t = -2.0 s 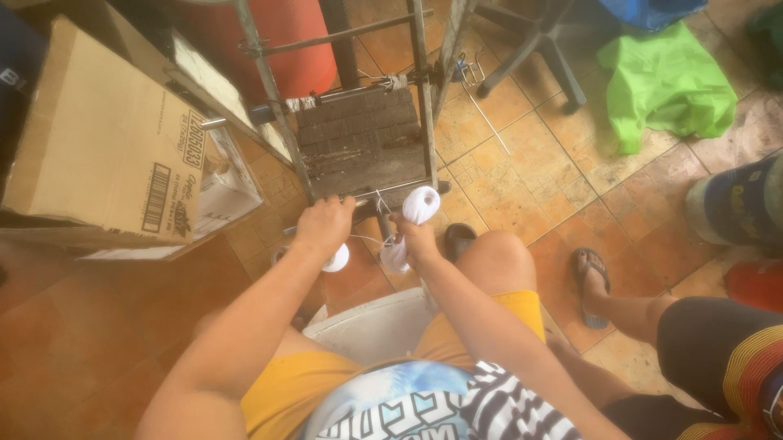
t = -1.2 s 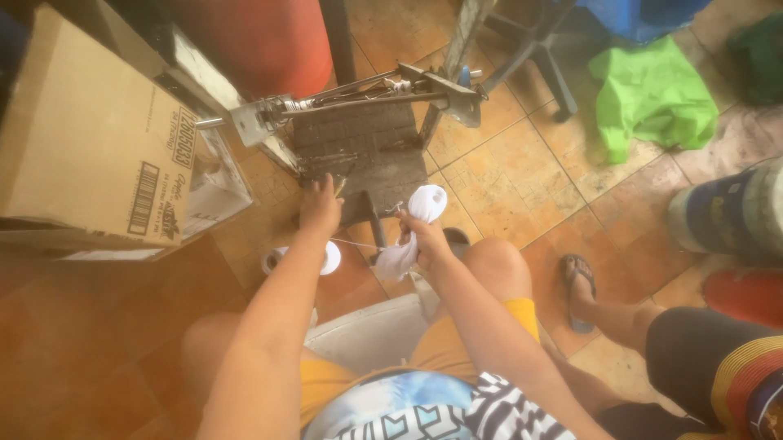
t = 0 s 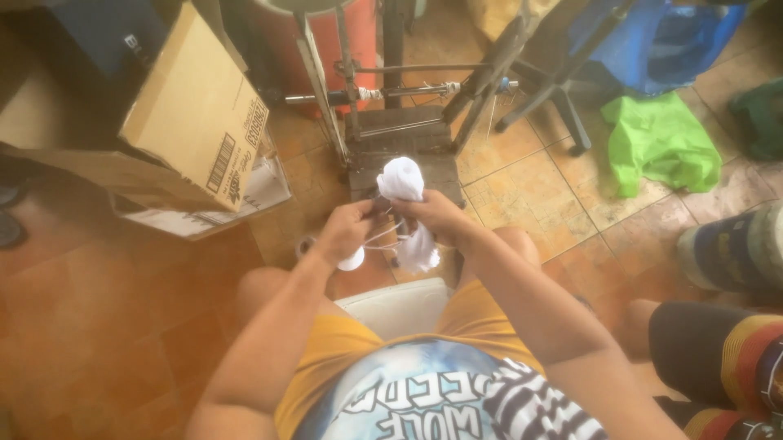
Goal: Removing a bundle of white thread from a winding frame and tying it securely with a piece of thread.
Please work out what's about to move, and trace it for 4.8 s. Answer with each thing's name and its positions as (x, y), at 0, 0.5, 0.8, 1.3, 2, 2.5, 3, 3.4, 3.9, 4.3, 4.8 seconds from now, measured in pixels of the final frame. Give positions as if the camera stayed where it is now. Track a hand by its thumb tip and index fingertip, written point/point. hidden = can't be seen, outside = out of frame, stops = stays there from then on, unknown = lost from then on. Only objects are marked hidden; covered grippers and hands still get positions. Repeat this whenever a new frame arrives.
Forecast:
white thread bundle: (407, 205) (397, 214) (389, 240) (392, 228) (401, 219) (413, 211) (400, 223) (392, 210) (395, 211) (397, 211) (417, 198)
left hand: (383, 219)/(393, 213) (389, 241)/(388, 246) (397, 203)/(393, 210) (387, 211)/(393, 213) (390, 211)/(395, 206) (393, 226)/(397, 229) (397, 221)/(396, 219) (393, 211)/(386, 213) (389, 215)/(384, 217) (385, 209)/(380, 211) (365, 218)/(366, 218)
right hand: (393, 207)/(397, 209) (395, 219)/(398, 205) (407, 240)/(401, 232) (400, 224)/(389, 218) (410, 205)/(407, 193) (417, 202)/(417, 189) (400, 217)/(397, 203) (398, 212)/(391, 194) (397, 205)/(393, 191) (404, 200)/(397, 187) (424, 181)/(414, 172)

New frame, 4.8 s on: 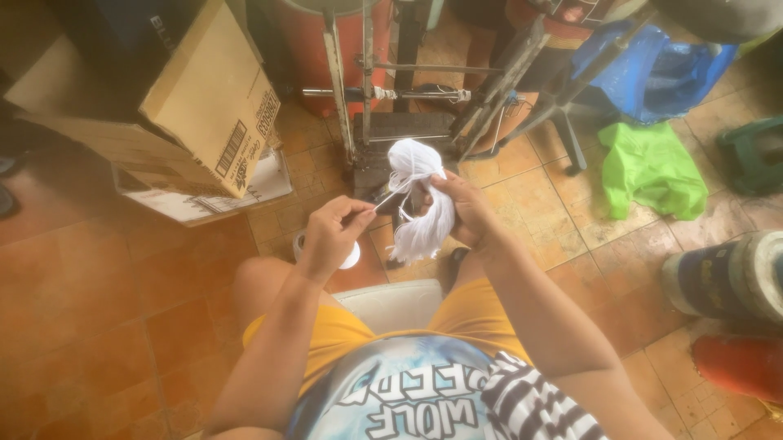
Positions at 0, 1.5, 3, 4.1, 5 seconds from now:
white thread bundle: (422, 196) (445, 213) (520, 122) outside (635, 113)
long loose white thread: (384, 202) (396, 176) (371, 204) (330, 281) (355, 189)
left hand: (373, 210)/(374, 210) (373, 160)/(373, 152) (445, 199)/(452, 184) (116, 206)/(120, 196) (362, 140)/(370, 144)
right hand: (430, 179)/(421, 171) (456, 205)/(437, 195) (526, 95)/(501, 93) outside (656, 98)/(643, 89)

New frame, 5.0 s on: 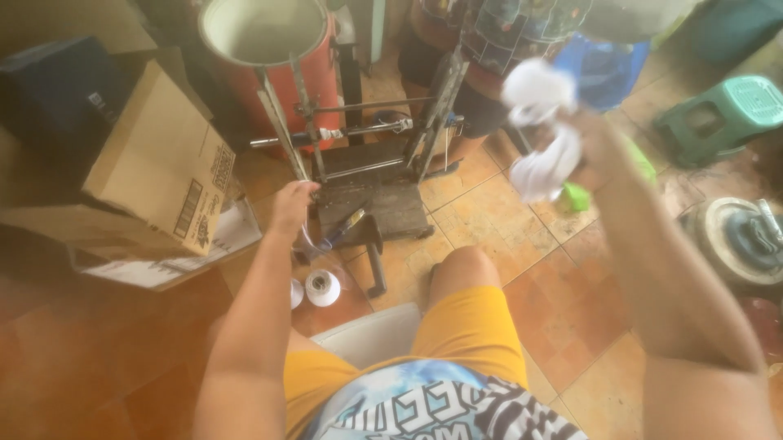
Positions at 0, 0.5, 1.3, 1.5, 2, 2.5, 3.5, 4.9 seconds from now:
white thread bundle: (544, 125) (440, 205) (418, 223) (417, 224) (407, 236) (379, 240) (408, 239) (397, 244)
long loose white thread: (306, 232) (318, 229) (353, 222) stops
short piece of white thread: hidden hidden hidden (404, 218) (385, 236) (424, 253) (447, 242) (376, 205)
left hand: (311, 183)/(320, 185) (402, 202)/(401, 202) (420, 232)/(407, 214) (398, 229)/(396, 217) (401, 216)/(403, 210) (374, 200)/(374, 203) (342, 197)/(340, 206) (377, 202)/(378, 207)
right hand: (558, 110)/(547, 103) (448, 192)/(444, 180) (421, 214)/(421, 199) (418, 218)/(423, 195) (399, 224)/(399, 205) (390, 261)/(380, 251) (429, 220)/(411, 212) (392, 240)/(396, 217)

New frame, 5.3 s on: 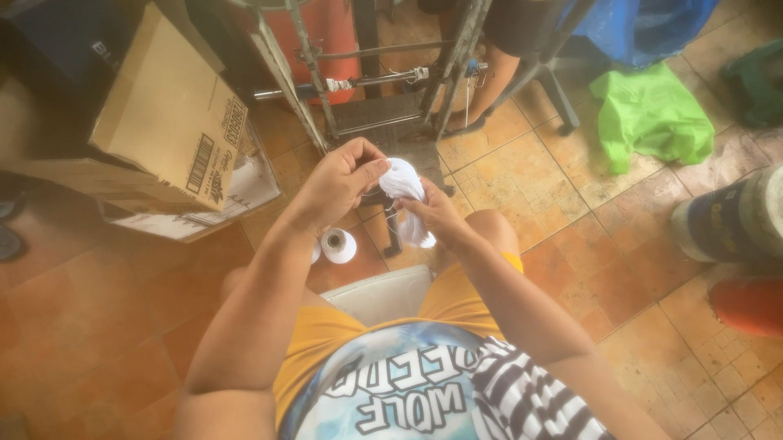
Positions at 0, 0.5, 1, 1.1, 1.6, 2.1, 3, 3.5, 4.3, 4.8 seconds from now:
white thread bundle: (407, 198) (426, 195) (413, 216) (415, 220) (416, 201) (399, 202) (413, 185) (384, 202) (425, 200) (486, 252)
short piece of white thread: (387, 166) (369, 144) (365, 166) (362, 175) (344, 215) (402, 218) (407, 187) (428, 189) (472, 194) (485, 253)
left hand: (384, 162)/(387, 168) (333, 132)/(340, 129) (398, 227)/(380, 159) (390, 218)/(384, 180) (366, 197)/(364, 200) (363, 179)/(380, 171) (392, 200)/(397, 201) (387, 173)/(387, 182) (431, 194)/(432, 195) (474, 242)/(490, 237)
right hand: (401, 199)/(403, 178) (421, 189)/(420, 182) (405, 215)/(409, 158) (403, 228)/(400, 160) (408, 178)/(405, 185) (389, 196)/(394, 204) (409, 159)/(420, 164) (395, 191)/(391, 190) (452, 206)/(441, 199) (487, 273)/(482, 266)

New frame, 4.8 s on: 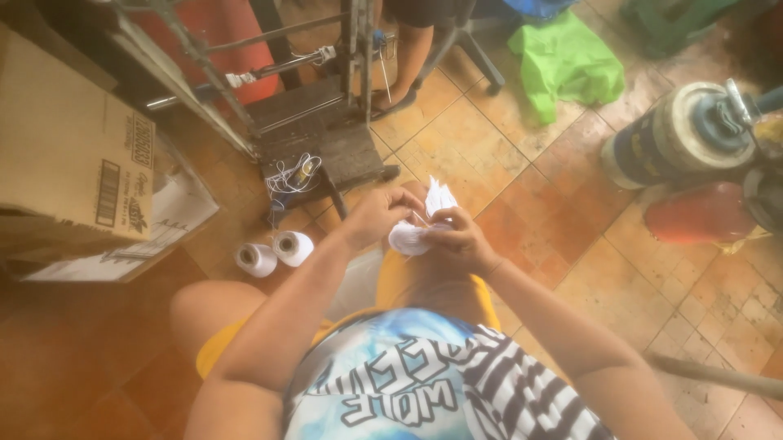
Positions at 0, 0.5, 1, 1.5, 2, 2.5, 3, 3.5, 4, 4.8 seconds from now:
short piece of white thread: (422, 224) (420, 228) (421, 215) hidden hidden hidden (435, 223) (421, 232) (436, 234) (431, 212)
left hand: (409, 215)/(423, 207) (411, 219)/(421, 209) (430, 205)/(430, 201) (434, 226)/(435, 226) (434, 220)/(429, 210) (432, 225)/(427, 227) (429, 214)/(434, 206) (401, 199)/(394, 205) (427, 204)/(424, 214) (435, 208)/(428, 186)
right hand: (429, 243)/(423, 238) (426, 239)/(420, 240) (408, 245)/(405, 244) (433, 219)/(433, 217) (430, 231)/(447, 213) (429, 232)/(429, 227) (441, 235)/(443, 235) (436, 265)/(434, 268) (454, 217)/(447, 212) (438, 201)/(450, 193)

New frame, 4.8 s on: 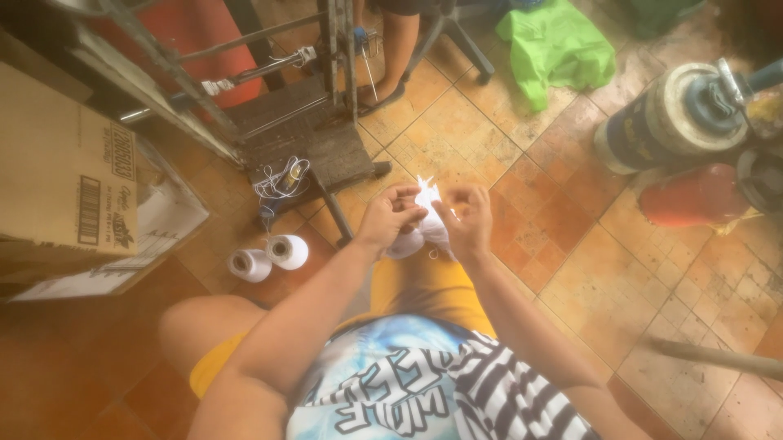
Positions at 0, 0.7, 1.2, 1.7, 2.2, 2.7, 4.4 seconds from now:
left hand: (427, 210)/(419, 188) (423, 216)/(415, 218) (418, 220)/(411, 218) (422, 219)/(419, 216) (421, 221)/(424, 226) (410, 210)/(407, 217) (233, 4)/(230, 29)
right hand: (430, 203)/(441, 195) (415, 224)/(419, 222) (417, 226)/(419, 226) (424, 228)/(422, 223) (430, 218)/(429, 215) (428, 233)/(434, 234) (398, 236)/(402, 225)

